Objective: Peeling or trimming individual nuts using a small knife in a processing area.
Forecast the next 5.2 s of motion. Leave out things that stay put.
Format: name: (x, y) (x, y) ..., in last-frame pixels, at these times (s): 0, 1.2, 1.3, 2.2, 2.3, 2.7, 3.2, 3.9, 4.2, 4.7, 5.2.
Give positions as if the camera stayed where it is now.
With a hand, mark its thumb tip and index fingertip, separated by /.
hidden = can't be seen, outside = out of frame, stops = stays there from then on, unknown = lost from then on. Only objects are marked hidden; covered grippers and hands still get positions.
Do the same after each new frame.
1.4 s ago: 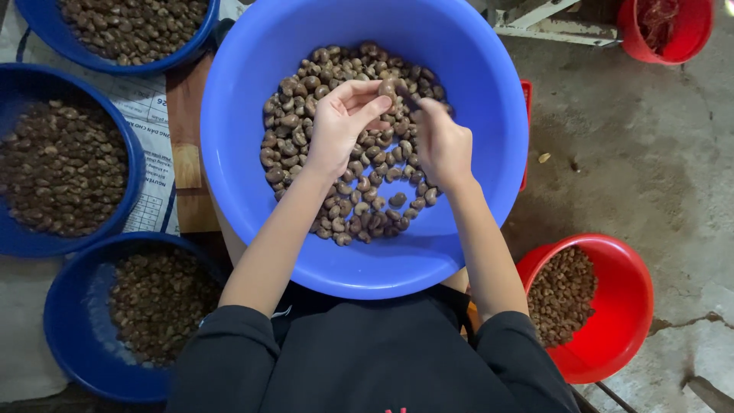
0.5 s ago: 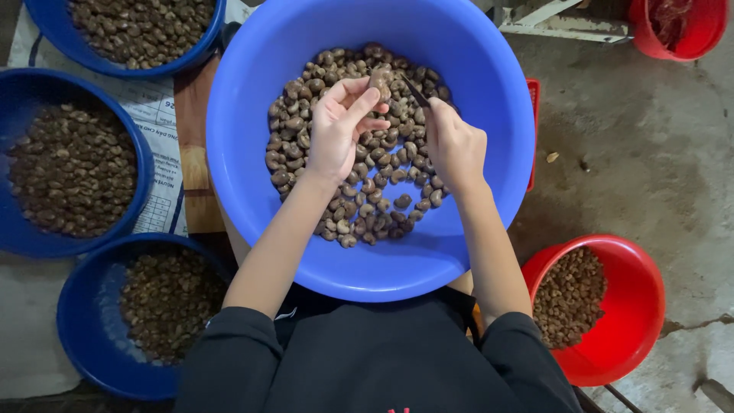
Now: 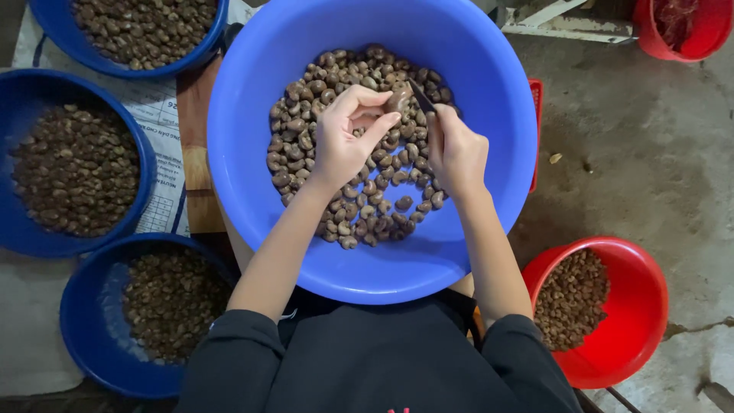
small dark knife: (424, 101) (419, 100) (422, 100) (445, 100) (440, 100) (413, 117) (425, 104) (592, 122) (609, 133) (477, 83) (428, 115)
brown cashew nut: (395, 103) (380, 95) (383, 93) (411, 122) (411, 123) (393, 109) (391, 102) hidden hidden hidden hidden
left hand: (396, 114)/(389, 97) (380, 104)/(380, 82) (383, 104)/(385, 83) (412, 131)/(412, 114) (417, 134)/(417, 112) (403, 120)/(394, 101) (390, 117)/(383, 99) (382, 133)/(393, 144) (393, 137)/(407, 126) (428, 126)/(425, 107) (398, 122)/(391, 106)
right hand: (430, 117)/(426, 111) (427, 119)/(422, 110) (432, 115)/(428, 107) (427, 119)/(425, 108) (424, 120)/(421, 114) (425, 127)/(417, 121) (434, 122)/(428, 113) (559, 121)/(570, 122) (596, 135)/(610, 131) (479, 94)/(476, 88) (436, 127)/(433, 115)

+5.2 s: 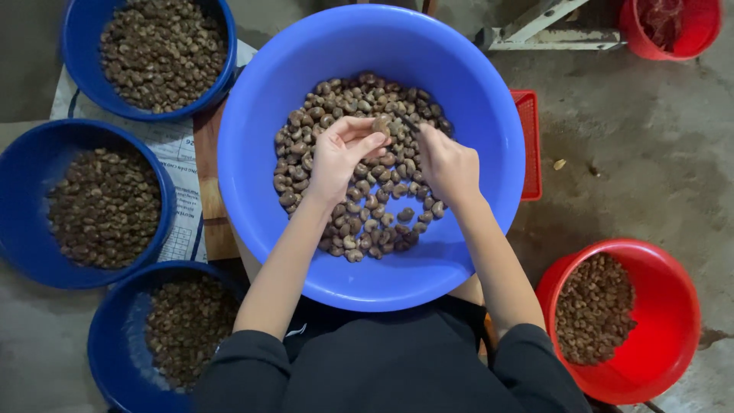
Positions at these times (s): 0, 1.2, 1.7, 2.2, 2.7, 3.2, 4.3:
small dark knife: (413, 127) (414, 127) (431, 130) (410, 130) (412, 125) (392, 101) (400, 111)
brown cashew nut: (382, 125) (387, 132) (407, 139) (373, 124) (373, 125) (371, 117) (358, 111)
left hand: (384, 135)/(378, 122) (389, 146)/(384, 132) (397, 145)/(406, 132) (376, 134)/(373, 118) (375, 133)/(374, 120) (373, 130)/(373, 117) (354, 122)/(366, 128)
right hand: (422, 138)/(417, 127) (423, 139)/(422, 137) (411, 147)/(418, 138) (418, 144)/(417, 134) (421, 140)/(418, 137) (386, 125)/(382, 114) (407, 127)/(405, 117)

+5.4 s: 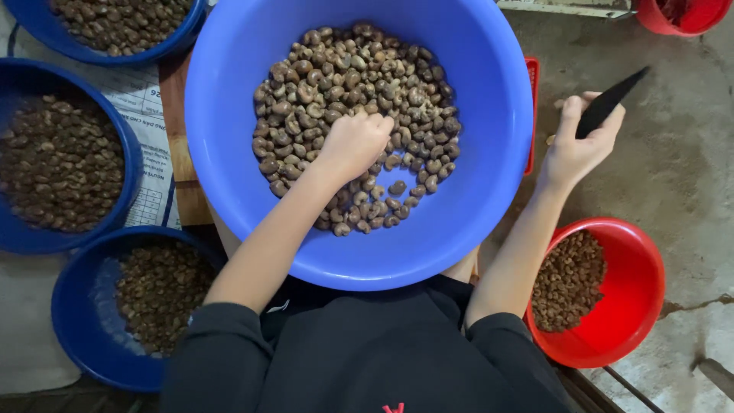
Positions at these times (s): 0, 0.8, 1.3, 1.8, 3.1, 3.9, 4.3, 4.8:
small dark knife: (603, 107) (459, 56) (416, 70) (423, 75) (434, 72) (403, 89) (411, 73) (432, 76)
brown cashew nut: hidden hidden (387, 73) (377, 64) (401, 93) (374, 73) (384, 82) (406, 93)
left hand: (366, 135)/(377, 136) (412, 124)/(421, 118) (387, 85)/(383, 67) (374, 77)/(372, 63) (400, 107)/(399, 65) (372, 82)/(368, 65) (383, 90)/(381, 74) (408, 104)/(410, 79)
right hand: (579, 99)/(584, 100) (441, 66)/(452, 74) (423, 87)/(424, 73) (428, 90)/(425, 74) (417, 96)/(415, 87) (410, 103)/(409, 98) (419, 89)/(413, 97) (417, 101)/(412, 88)

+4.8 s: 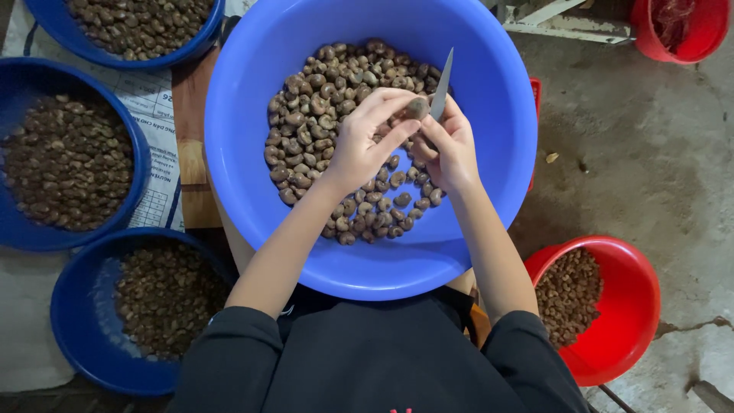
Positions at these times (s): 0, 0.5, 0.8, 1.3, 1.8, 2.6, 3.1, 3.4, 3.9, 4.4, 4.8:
small dark knife: (440, 94) (415, 97) (421, 96) (449, 97) (626, 144) (427, 81) (411, 91) (411, 96) (447, 83) (441, 99) (423, 92)
brown cashew nut: (416, 109) (397, 100) (394, 98) hidden hidden hidden hidden hidden hidden hidden hidden
brown cashew nut: hidden hidden hidden hidden hidden (391, 87) (380, 79) (383, 81) (419, 110) (412, 103) (393, 76)
left hand: (418, 120)/(421, 97) (401, 110)/(392, 102) (397, 109)/(388, 99) (431, 148)/(418, 137) (383, 123)/(393, 126) (390, 94)/(387, 71) (379, 86)/(379, 65) (380, 90)/(381, 70) (417, 122)/(421, 99) (411, 110)/(416, 100) (387, 88)/(391, 81)
right hand: (425, 117)/(421, 105) (416, 110)/(414, 108) (429, 110)/(421, 113) (421, 118)/(429, 114) (613, 133)/(606, 145) (433, 99)/(430, 93) (422, 110)/(421, 103) (419, 115)/(416, 103) (429, 101)/(425, 94) (427, 102)/(426, 95) (430, 109)/(426, 102)

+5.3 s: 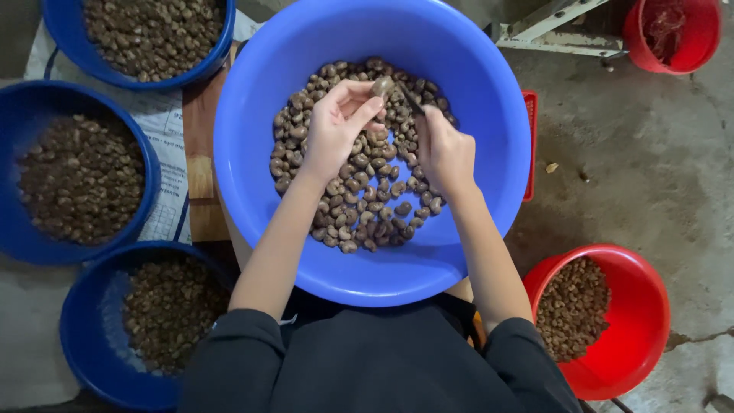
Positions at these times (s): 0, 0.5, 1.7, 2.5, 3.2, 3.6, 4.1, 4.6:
small dark knife: (414, 104) (415, 99) (411, 105) (412, 111) (448, 110) (559, 144) (592, 85) (419, 89)
brown cashew nut: (382, 87) (395, 105) (390, 105) (397, 112) (414, 124) hidden hidden hidden
left hand: (381, 101)/(380, 88) (390, 117)/(391, 99) (392, 117)/(385, 101) (393, 120)/(393, 100) (415, 140)/(413, 116) (401, 147)/(403, 143) (408, 142)/(419, 143) (399, 116)/(395, 100)
right hand: (420, 120)/(419, 111) (422, 115)/(419, 114) (421, 120)/(418, 110) (419, 127)/(419, 115) (414, 124)/(424, 116) (538, 138)/(545, 145) (572, 90)/(593, 85) (404, 102)/(409, 89)

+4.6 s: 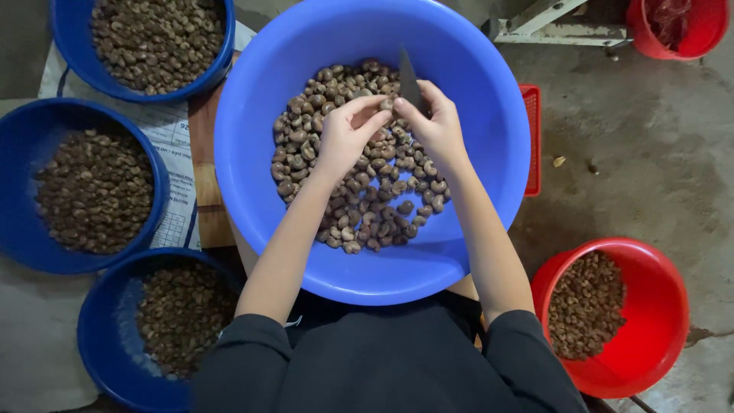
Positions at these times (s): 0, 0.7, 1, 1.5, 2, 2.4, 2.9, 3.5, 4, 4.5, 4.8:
small dark knife: (409, 85) (404, 94) (405, 107) (404, 105) (431, 87) (420, 97) (411, 105) (414, 95) (432, 97) (409, 101) (406, 109)
brown cashew nut: (388, 104) (370, 91) (369, 89) (372, 94) (405, 114) (396, 108) (380, 94) (389, 105) (398, 110) (383, 95) (383, 101)
left hand: (390, 113)/(386, 98) (367, 101)/(366, 84) (366, 98)/(368, 84) (368, 100)/(372, 89) (407, 121)/(407, 102) (388, 111)/(396, 101) (381, 103)/(376, 92) (391, 115)/(386, 96) (403, 117)/(399, 93) (384, 107)/(387, 99) (385, 111)/(383, 89)
right hand: (395, 99)/(400, 85) (413, 110)/(414, 100) (409, 121)/(408, 109) (412, 118)/(410, 112) (417, 106)/(413, 105) (422, 105)/(414, 97) (416, 115)/(412, 105) (424, 112)/(422, 109) (410, 117)/(417, 110) (417, 116)/(412, 107) (417, 120)/(416, 112)

